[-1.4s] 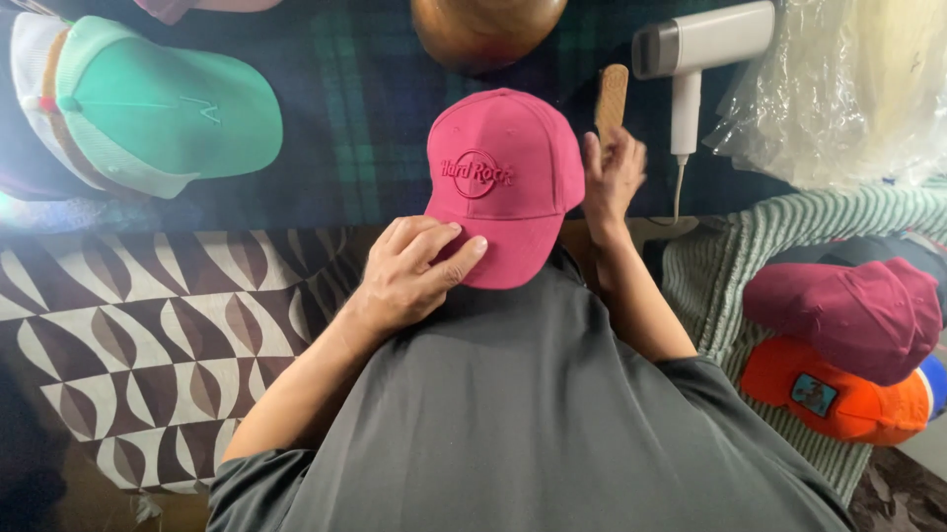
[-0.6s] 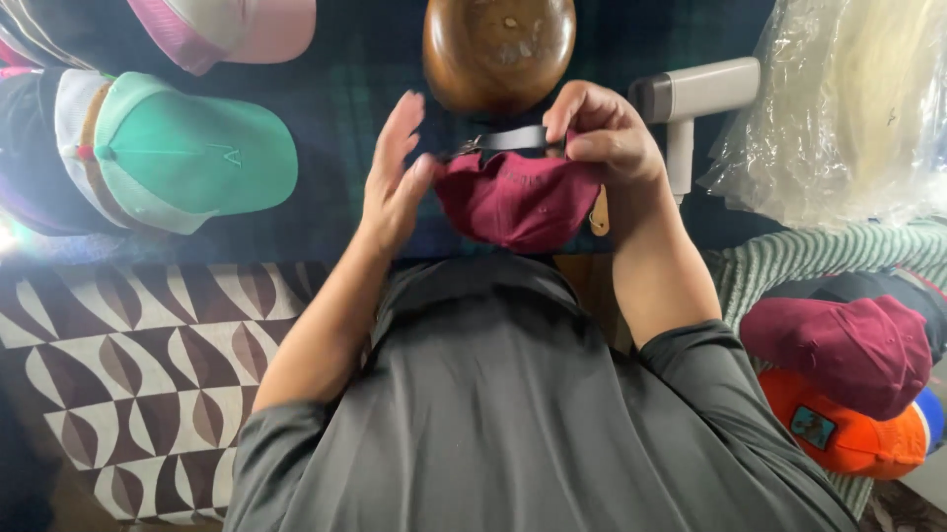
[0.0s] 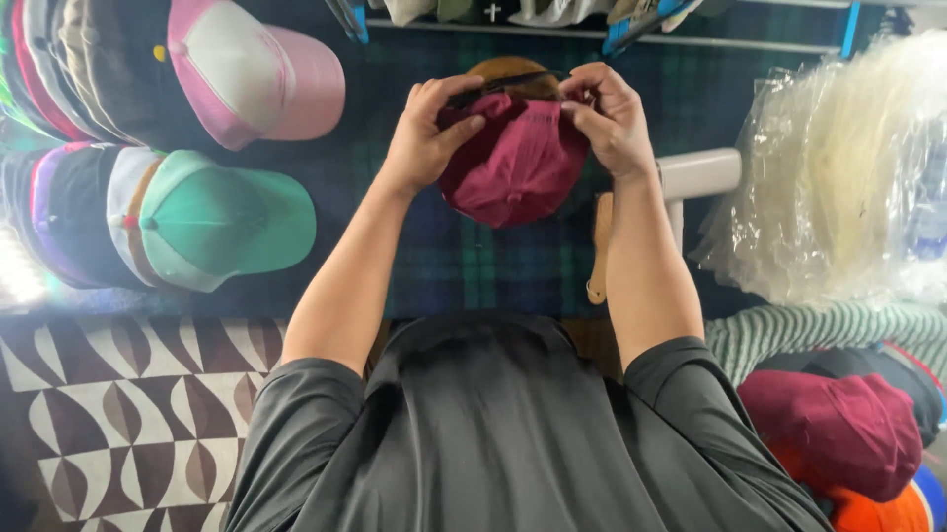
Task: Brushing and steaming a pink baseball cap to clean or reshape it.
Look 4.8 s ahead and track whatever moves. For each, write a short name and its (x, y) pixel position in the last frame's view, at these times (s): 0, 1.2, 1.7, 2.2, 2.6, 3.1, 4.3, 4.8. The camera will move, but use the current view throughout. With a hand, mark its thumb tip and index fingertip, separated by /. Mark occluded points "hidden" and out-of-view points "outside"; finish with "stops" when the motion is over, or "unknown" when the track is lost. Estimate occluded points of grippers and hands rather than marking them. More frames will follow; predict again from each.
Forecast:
pink Hard Rock baseball cap: (512, 157) (498, 238) (497, 227) (493, 221) (494, 234) (492, 237) (498, 278) (488, 277)
left hand: (481, 122)/(477, 84) (454, 200)/(457, 170) (437, 179)/(457, 161) (441, 259)/(438, 251) (422, 240)/(412, 218) (467, 154)/(488, 154) (421, 208)/(429, 178) (391, 241)/(383, 218)
right hand: (564, 107)/(566, 92) (549, 195)/(545, 173) (536, 165)/(516, 161) (537, 274)/(544, 256) (559, 253)/(565, 227) (550, 175)/(518, 162) (570, 217)/(556, 186) (622, 233)/(652, 218)

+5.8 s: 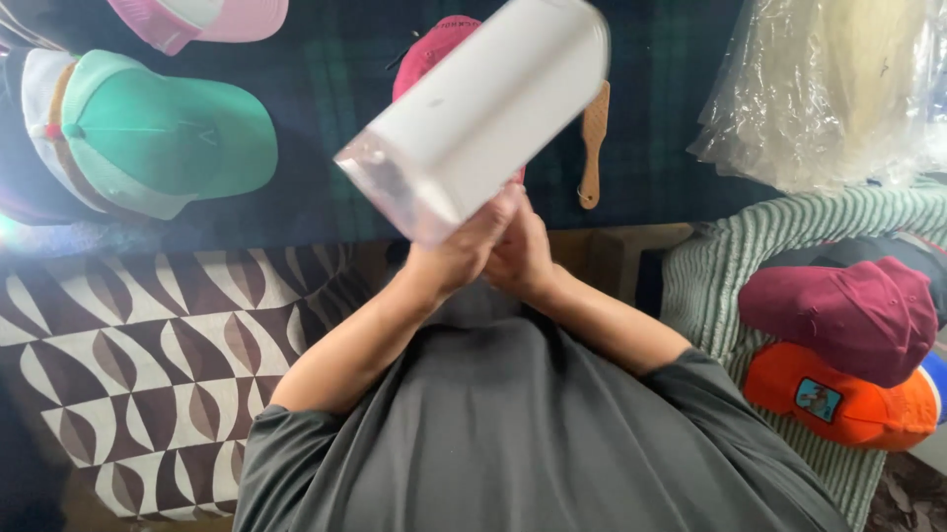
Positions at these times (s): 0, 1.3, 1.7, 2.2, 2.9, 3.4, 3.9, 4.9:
white handheld steamer: (473, 121) outside outside (532, 16) outside (459, 6) outside (467, 15)
left hand: (522, 202)/(516, 168) (451, 55)/(397, 11) (459, 38)/(420, 1) (456, 13)/(442, 11) (405, 22)/outside (432, 73)/(373, 34) (440, 45)/(399, 5) (435, 82)/(383, 43)
right hand: (472, 232)/(506, 179) (459, 135)/(468, 112) (456, 136)/(466, 111) (458, 137)/(469, 112) (522, 68)/(507, 43) (499, 28)/(486, 45) (500, 23)/(484, 39) (547, 15)/(527, 6)

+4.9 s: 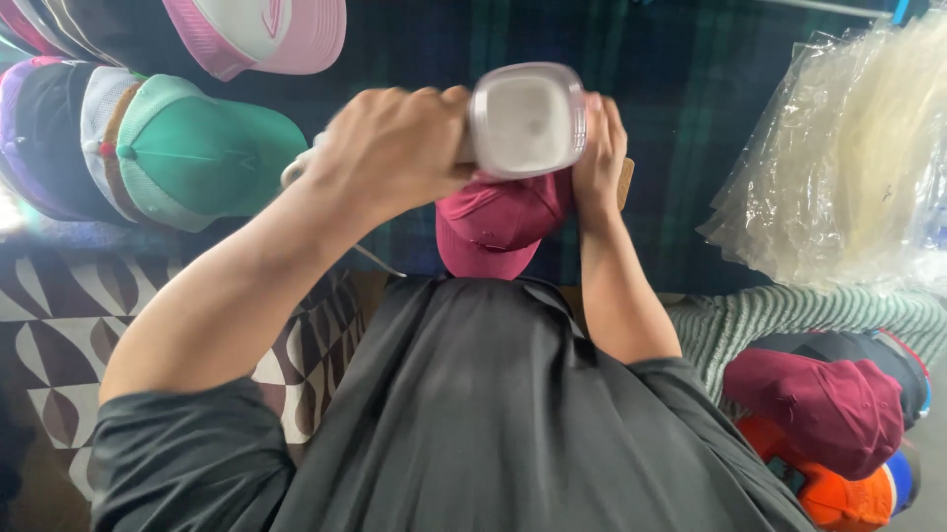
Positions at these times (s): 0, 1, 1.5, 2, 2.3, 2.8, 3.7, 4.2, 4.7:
pink Hard Rock baseball cap: (499, 210) (504, 184) (503, 184) (495, 193) (495, 191) (497, 197) (495, 190) (494, 185) (491, 194)
white handheld steamer: (524, 121) (369, 152) (374, 174) (374, 109) (388, 85) (390, 94) (419, 79) (397, 74) (493, 72)
left hand: (483, 170)/(439, 128) (423, 187)/(400, 171) (426, 198)/(407, 196) (421, 172)/(410, 120) (426, 159)/(432, 115) (393, 161)/(383, 154) (373, 130)/(373, 126) (356, 125)/(353, 123) (437, 73)/(429, 82)
right hand: (589, 104)/(570, 90) (574, 195)/(570, 174) (552, 219)/(567, 184) (550, 178)/(554, 127) (562, 114)/(521, 104) (520, 172)/(581, 109) (475, 190)/(591, 121) (478, 191)/(591, 123) (478, 191)/(579, 120)

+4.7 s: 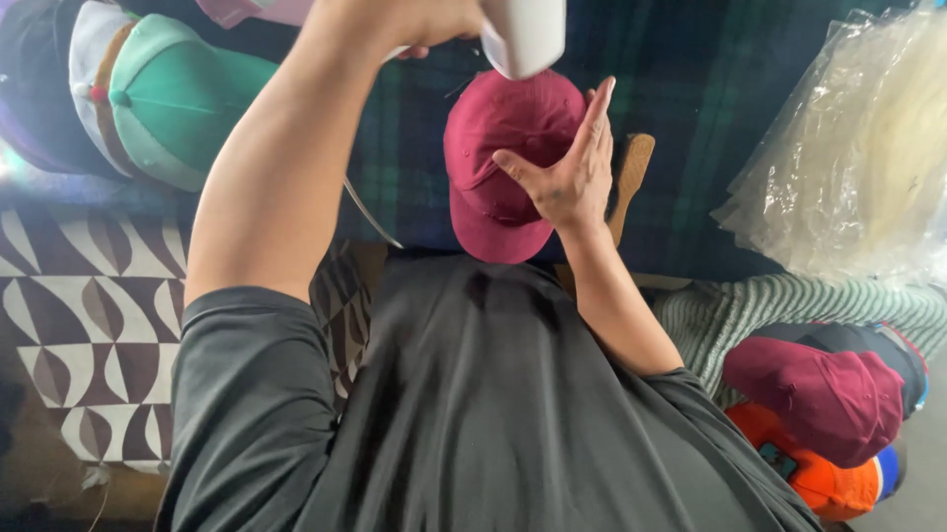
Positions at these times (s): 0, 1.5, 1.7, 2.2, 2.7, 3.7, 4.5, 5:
pink Hard Rock baseball cap: (512, 163) (503, 160) (499, 162) (497, 156) (497, 158) (502, 154) (507, 161) (510, 184)
white handheld steamer: (521, 30) (392, 179) (385, 106) (388, 103) (390, 113) (437, 28) (371, 76) (538, 69)
left hand: (461, 27)/(451, 37) (404, 217)/(394, 214) (397, 164)/(385, 154) (395, 162)/(385, 157) (397, 168)/(388, 154) (387, 55)/(383, 46) (362, 149)/(348, 149) (473, 118)/(450, 94)
right hand: (497, 159)/(611, 87) (553, 99)/(557, 65) (553, 101)/(556, 67) (553, 101)/(557, 66) (553, 100)/(557, 66) (561, 99)/(568, 76) (563, 102)/(568, 76) (566, 101)/(554, 86)

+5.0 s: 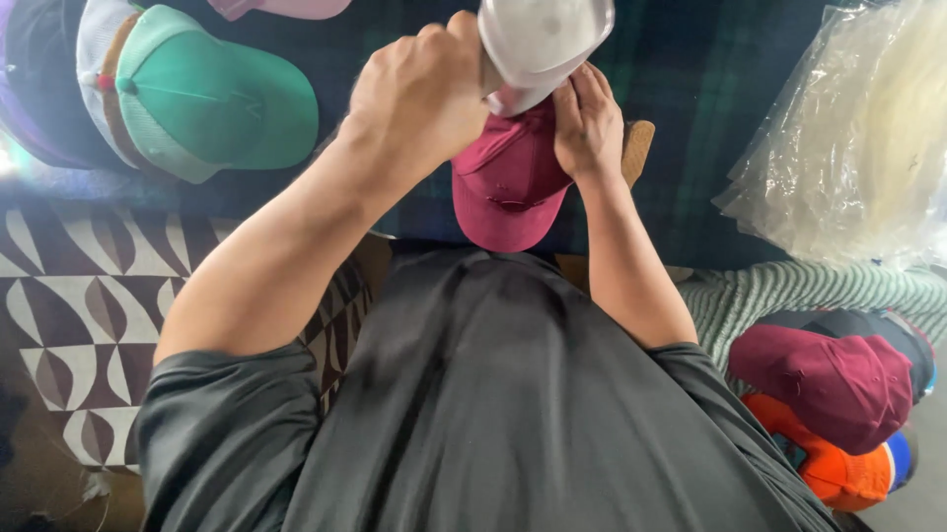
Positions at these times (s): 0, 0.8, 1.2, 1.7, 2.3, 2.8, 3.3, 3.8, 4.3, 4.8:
pink Hard Rock baseball cap: (512, 166) (515, 147) (509, 140) (519, 142) (523, 146) (514, 155) (511, 150) (521, 149) (521, 138) (525, 145)
white handheld steamer: (539, 41) (427, 67) (386, 108) (367, 188) (731, 153) (648, 110) (642, 96) (629, 31) (672, 107) (645, 68)
left hand: (475, 93)/(451, 69) (393, 135)/(388, 117) (386, 165)/(378, 156) (377, 240)/(377, 240) (625, 243)/(654, 212) (546, 45)/(565, 59) (550, 45)/(559, 63) (543, 44)/(550, 47) (543, 43)/(549, 42) (538, 43)/(549, 31)
right hand: (566, 79)/(553, 67) (578, 67)/(567, 53) (575, 65)/(567, 51) (605, 93)/(598, 82) (662, 203)/(660, 202) (645, 171)/(677, 145) (645, 160)/(672, 119) (672, 43)/(664, 58) (682, 152)/(667, 162) (665, 85)/(654, 106)

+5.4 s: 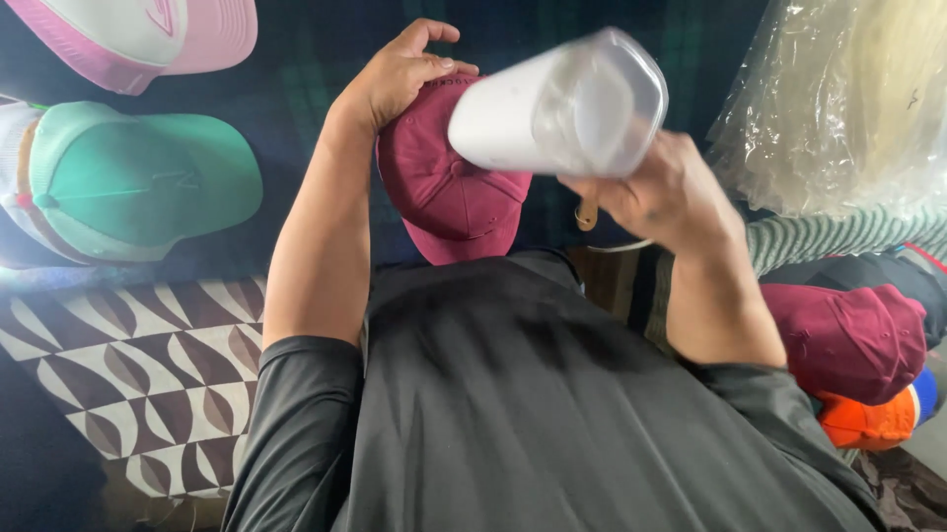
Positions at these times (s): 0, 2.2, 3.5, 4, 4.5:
pink Hard Rock baseball cap: (450, 174) (450, 195) (440, 214) (449, 208) (449, 208)
white handheld steamer: (559, 112) (566, 248) (530, 234) (557, 267) (407, 296)
left hand: (446, 67)/(457, 41) (455, 82)/(462, 81) (458, 88)/(463, 64) (380, 183)/(392, 178) (417, 215)/(430, 213)
right hand: (575, 174)/(588, 165) (559, 276)/(605, 280) (530, 285)/(559, 273) (571, 300)/(587, 282) (447, 326)/(446, 285)

